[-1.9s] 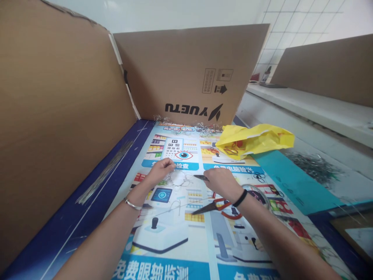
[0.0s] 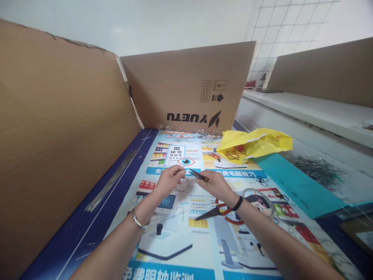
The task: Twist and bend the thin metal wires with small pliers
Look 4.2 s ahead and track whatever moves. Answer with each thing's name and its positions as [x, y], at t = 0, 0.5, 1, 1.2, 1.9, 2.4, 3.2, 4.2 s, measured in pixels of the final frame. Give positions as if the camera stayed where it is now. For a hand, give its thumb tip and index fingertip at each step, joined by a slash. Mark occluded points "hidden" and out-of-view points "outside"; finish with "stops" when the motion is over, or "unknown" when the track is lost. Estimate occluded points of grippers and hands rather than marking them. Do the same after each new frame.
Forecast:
left hand: [185, 171]/[185, 175] [184, 173]/[185, 175] [177, 173]/[176, 176] [179, 173]/[178, 178] [183, 175]/[183, 180] [183, 175]/[182, 179] [188, 181]/[186, 178] [189, 184]/[190, 183]

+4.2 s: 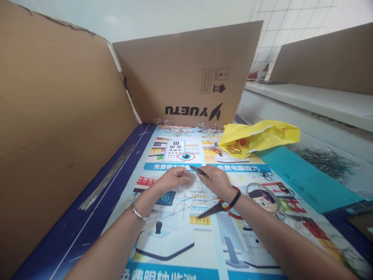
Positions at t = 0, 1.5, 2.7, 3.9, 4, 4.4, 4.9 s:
small needle-nose pliers: [200, 172] [200, 169] [195, 175] [196, 174] [196, 174] [197, 174] [194, 176]
left hand: [190, 180]/[190, 179] [184, 172]/[184, 174] [183, 176]/[183, 179] [185, 174]/[180, 177] [187, 172]/[181, 176] [188, 169]/[183, 175] [184, 168]/[180, 174]
right hand: [200, 174]/[201, 176] [204, 170]/[203, 168] [201, 175]/[200, 176] stops

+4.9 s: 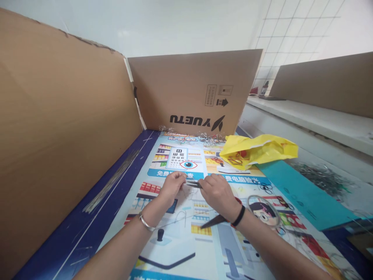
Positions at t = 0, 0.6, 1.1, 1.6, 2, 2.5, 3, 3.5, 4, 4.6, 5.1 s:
small needle-nose pliers: [196, 184] [201, 183] [201, 181] [204, 183] [205, 177] [203, 180] stops
thin bent metal wire piece: [186, 187] [188, 187] [190, 186] [191, 186] [194, 186] [195, 187] [195, 188] [194, 188] [194, 188] [190, 188] [192, 186]
left hand: [187, 177]/[183, 182] [188, 176]/[185, 182] [190, 179]/[188, 182] [189, 179]/[189, 181] [193, 179]/[191, 182] [195, 181]/[192, 184] [195, 180]/[192, 184] [193, 179]/[191, 184] [195, 183]/[191, 186] [190, 175]/[188, 180] [192, 176]/[192, 180]
right hand: [203, 185]/[202, 186] [209, 186]/[207, 189] [209, 184]/[208, 184] [212, 184]/[211, 187] [212, 177]/[211, 178] [209, 178]/[210, 181] [210, 178]/[209, 180] [209, 179]/[210, 182] [209, 180]/[210, 184] [208, 185]/[207, 187] [207, 183]/[207, 184]

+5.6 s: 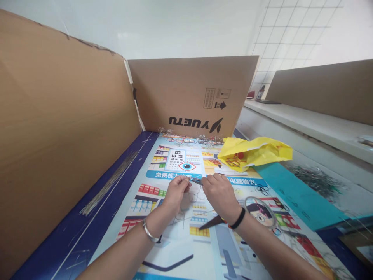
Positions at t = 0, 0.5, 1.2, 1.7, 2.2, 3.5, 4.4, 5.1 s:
left hand: [190, 178]/[189, 183] [190, 178]/[189, 183] [191, 178]/[190, 184] [191, 179]/[190, 184] [190, 181]/[189, 186] [192, 185]/[191, 188] stops

